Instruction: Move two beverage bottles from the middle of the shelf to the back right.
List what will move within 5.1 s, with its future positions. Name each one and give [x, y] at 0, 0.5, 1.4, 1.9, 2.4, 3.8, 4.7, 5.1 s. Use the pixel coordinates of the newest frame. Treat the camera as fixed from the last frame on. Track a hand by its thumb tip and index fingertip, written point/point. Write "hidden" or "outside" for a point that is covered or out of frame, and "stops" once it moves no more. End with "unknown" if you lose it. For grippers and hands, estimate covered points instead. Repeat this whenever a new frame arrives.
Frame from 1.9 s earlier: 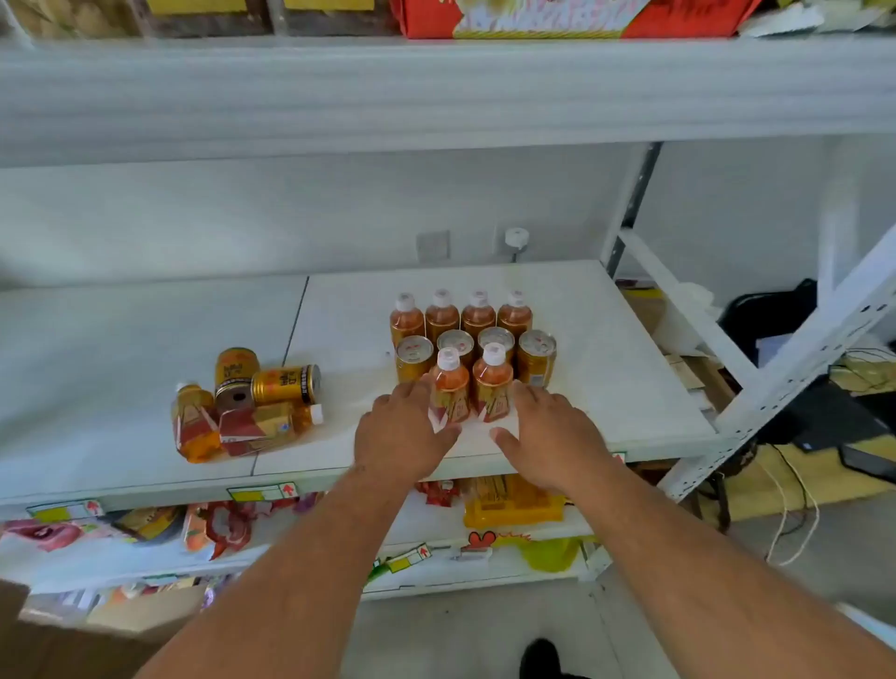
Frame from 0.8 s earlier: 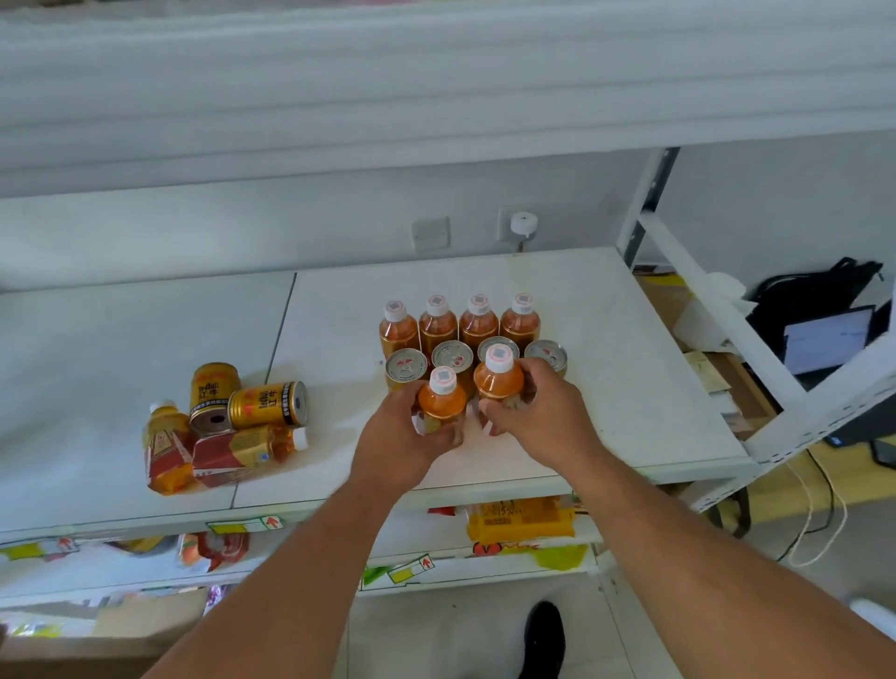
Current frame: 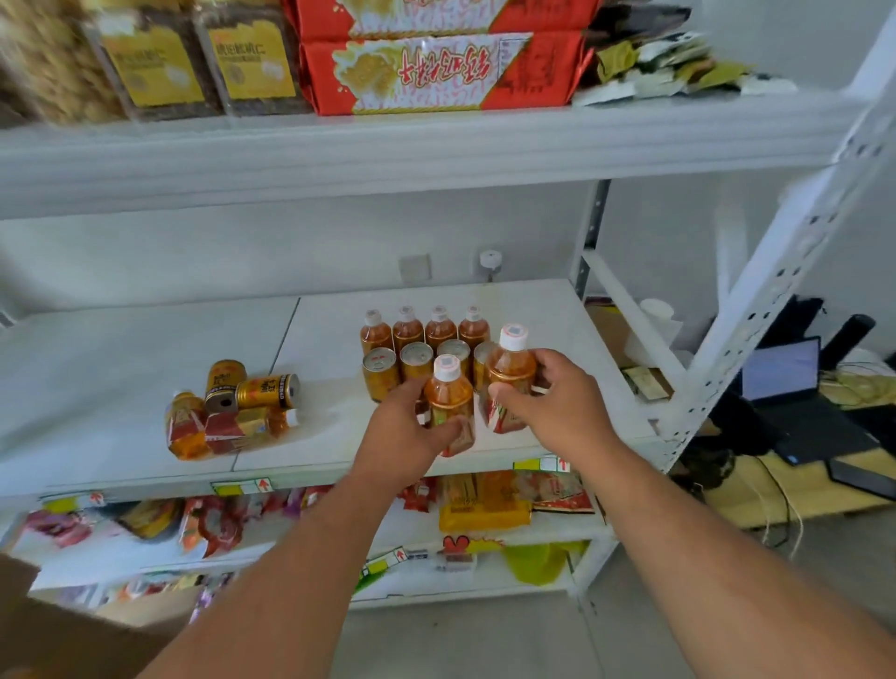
amber tea bottle with white cap: [449, 402] [499, 460] [620, 499] [617, 426] [552, 342] [539, 293] [535, 299] [535, 299]
amber tea bottle with white cap: [511, 375] [579, 434] [732, 479] [700, 396] [609, 327] [569, 287] [565, 300] [565, 300]
left hand: [462, 419]/[450, 383] [516, 479]/[496, 431] [646, 524]/[608, 457] [636, 442]/[609, 402] [559, 358]/[554, 329] [541, 301]/[538, 288] [548, 311]/[539, 285] [541, 344]/[530, 308]
right hand: [491, 387]/[510, 359] [559, 450]/[574, 409] [707, 494]/[729, 446] [684, 405]/[695, 369] [595, 333]/[611, 307] [559, 288]/[566, 288] [574, 312]/[572, 314] [550, 341]/[562, 326]

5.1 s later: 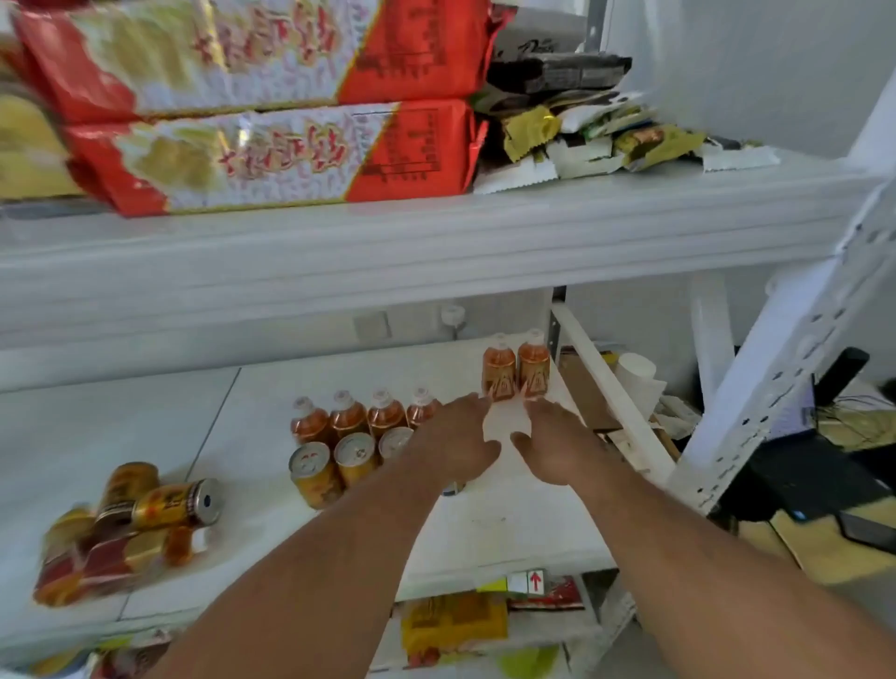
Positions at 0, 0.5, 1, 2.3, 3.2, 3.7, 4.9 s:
amber tea bottle with white cap: [385, 414] [385, 414] [385, 414] [385, 414] [388, 411] [370, 379] [343, 563]
amber tea bottle with white cap: [423, 409] [423, 409] [423, 409] [423, 409] [423, 408] [434, 373] [437, 526]
left hand: [499, 439]/[486, 390] [457, 557]/[444, 492] [419, 660]/[396, 567] [361, 431]/[358, 365] [381, 425]/[392, 397] [372, 391]/[370, 365] [355, 586]/[352, 505]
right hand: [511, 432]/[525, 408] [480, 532]/[503, 476] [456, 608]/[480, 532] [404, 428]/[433, 395] [416, 429]/[418, 412] [415, 380]/[435, 353] [396, 552]/[427, 478]

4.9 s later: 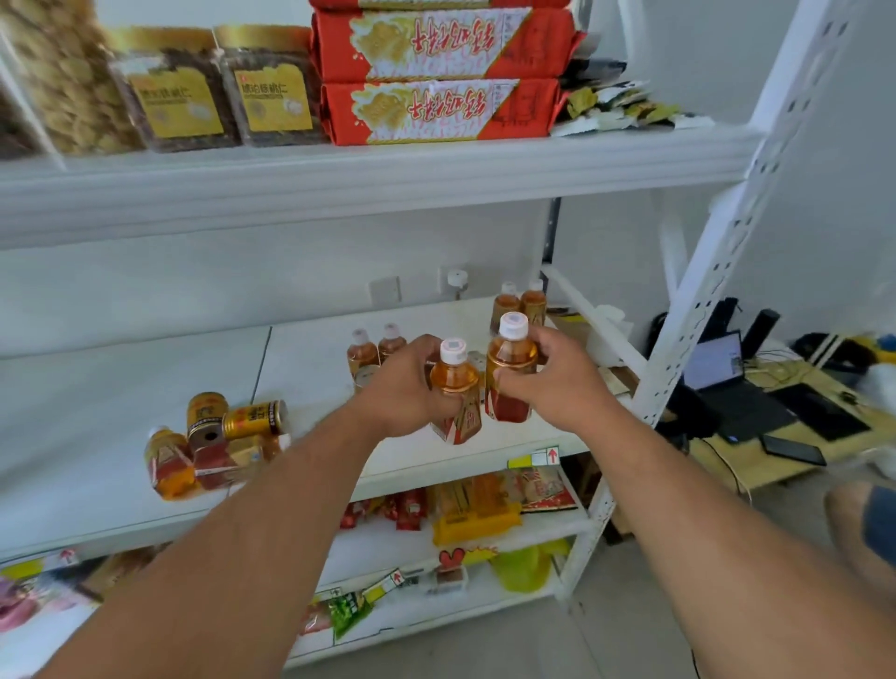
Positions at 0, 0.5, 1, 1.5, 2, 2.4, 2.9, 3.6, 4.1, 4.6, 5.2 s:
amber tea bottle with white cap: [454, 391] [561, 434] [546, 377] [535, 330] [524, 323] [518, 321] stops
amber tea bottle with white cap: [511, 368] [612, 405] [596, 359] [578, 323] [559, 317] [548, 317] [543, 326] stops
left hand: [465, 401]/[456, 355] [574, 447]/[562, 394] [557, 385]/[546, 342] [545, 335]/[538, 300] [530, 331]/[528, 302] [523, 334]/[531, 306] [518, 337]/[509, 319] [513, 328]/[495, 310] [522, 337]/[506, 313] [533, 385]/[511, 358] [422, 499]/[396, 440]
right hand: [494, 374]/[503, 337] [603, 415]/[604, 373] [584, 363]/[590, 329] [564, 323]/[571, 302] [547, 311]/[553, 307] [539, 318]/[546, 320] [536, 336]/[546, 326] [543, 333]/[560, 323] [543, 340]/[552, 326] [549, 377]/[556, 356] [449, 483]/[471, 432]

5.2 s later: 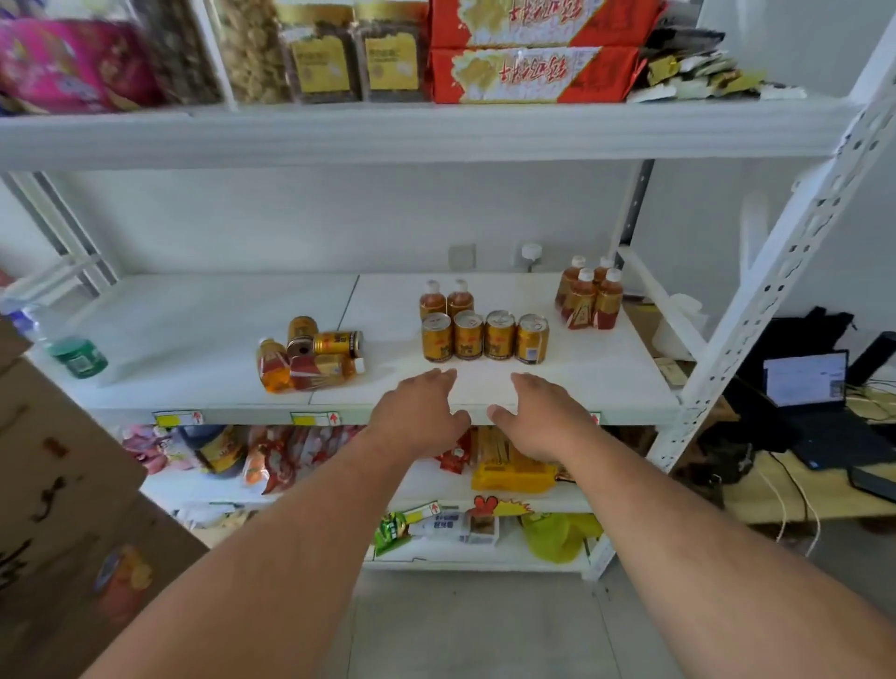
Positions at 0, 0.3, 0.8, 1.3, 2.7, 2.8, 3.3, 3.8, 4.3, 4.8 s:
amber tea bottle with white cap: [433, 300] [433, 300] [433, 300] [433, 300] [431, 301] [432, 300] [427, 280] [425, 268] [448, 308] [445, 365]
amber tea bottle with white cap: [459, 298] [459, 298] [459, 298] [459, 298] [458, 301] [459, 300] [464, 277] [466, 259] [499, 297] [507, 355]
left hand: [465, 411]/[450, 364] [424, 412]/[411, 365] [425, 351]/[408, 314] [427, 306]/[410, 280] [433, 312]/[437, 292] [432, 315]/[436, 293] [428, 292]/[427, 266] [430, 282]/[431, 253] [451, 319]/[449, 287] [444, 384]/[447, 338]
right hand: [489, 403]/[516, 370] [447, 404]/[477, 366] [444, 342]/[463, 332] [448, 308]/[468, 302] [446, 306]/[454, 302] [447, 306]/[455, 300] [453, 277]/[466, 263] [456, 260]/[464, 251] [483, 294]/[500, 271] [489, 356]/[507, 329]

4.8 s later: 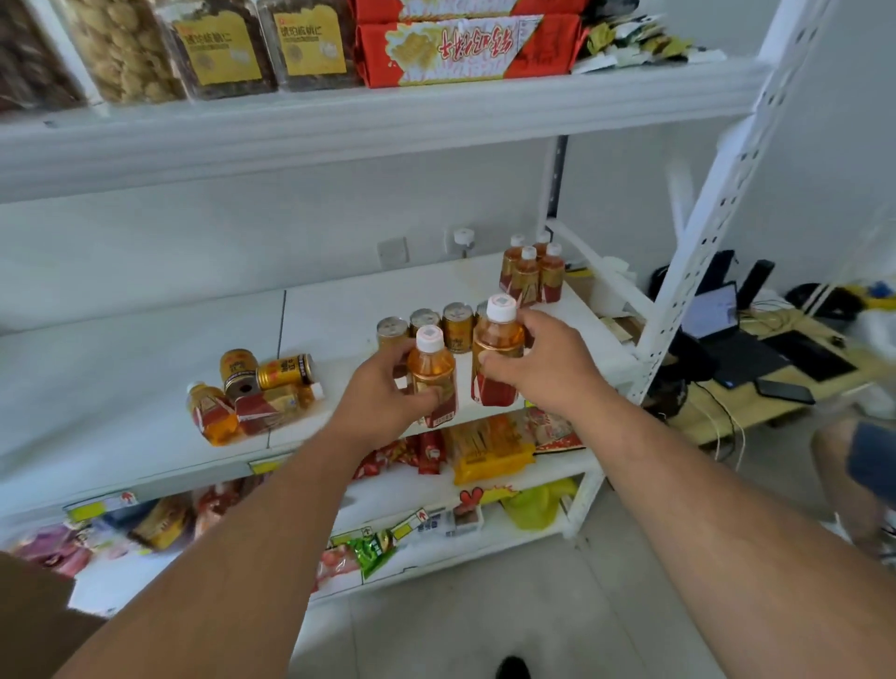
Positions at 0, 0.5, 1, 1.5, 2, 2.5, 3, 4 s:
amber tea bottle with white cap: [431, 375] [505, 425] [603, 409] [575, 325] [562, 288] [552, 281] [547, 281] [534, 292]
amber tea bottle with white cap: [497, 351] [587, 407] [684, 394] [630, 308] [599, 277] [585, 276] [570, 280] [562, 287]
left hand: [436, 396]/[426, 345] [519, 449]/[502, 384] [622, 430]/[596, 367] [589, 339]/[579, 301] [581, 293]/[557, 264] [571, 282]/[551, 261] [561, 287]/[561, 263] [548, 291]/[532, 276]
right hand: [481, 356]/[492, 325] [573, 412]/[574, 377] [673, 397]/[672, 365] [618, 310]/[621, 290] [588, 278]/[594, 256] [570, 272]/[578, 266] [556, 276]/[564, 275] [568, 295]/[574, 295]

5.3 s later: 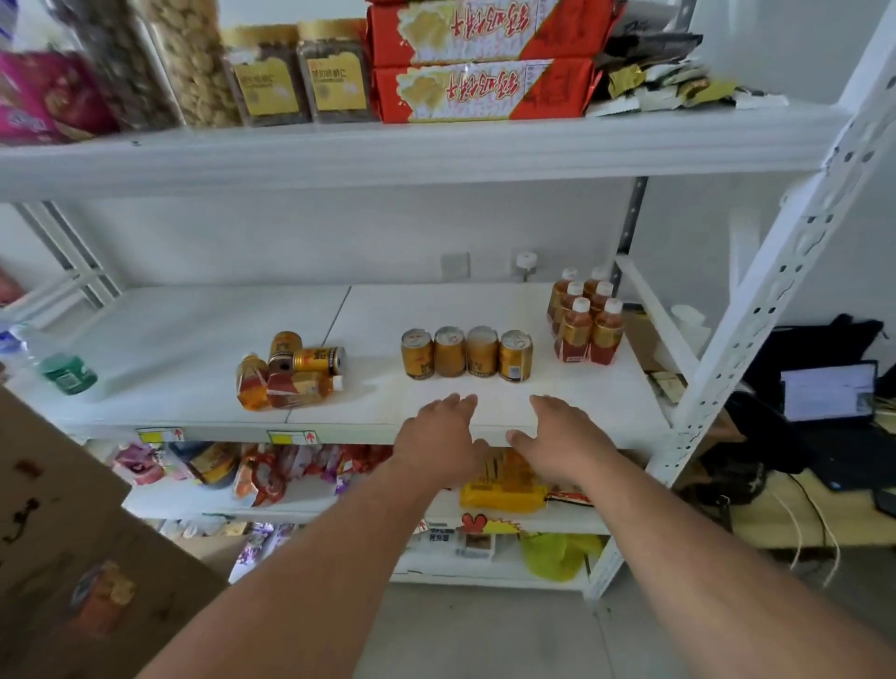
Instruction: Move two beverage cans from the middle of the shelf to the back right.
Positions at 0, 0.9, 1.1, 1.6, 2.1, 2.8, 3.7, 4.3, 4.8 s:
gold drink can: [482, 351] [482, 351] [482, 351] [484, 349] [489, 336] [472, 340] [502, 347] [484, 296] [482, 303]
gold drink can: [515, 356] [515, 356] [515, 356] [514, 351] [522, 344] [520, 338] [550, 330] [524, 288] [516, 300]
left hand: [483, 438]/[470, 388] [458, 376]/[452, 348] [468, 365]/[462, 340] [488, 353]/[482, 318] [500, 341]/[492, 322] [482, 352]/[470, 308] [517, 357]/[498, 319] [492, 304]/[482, 272] [492, 309]/[480, 284]
right hand: [507, 428]/[535, 392] [476, 378]/[508, 359] [483, 369]/[512, 350] [498, 362]/[521, 337] [507, 351]/[526, 329] [501, 347]/[522, 315] [534, 333]/[557, 296] [508, 292]/[525, 271] [506, 303]/[518, 294]

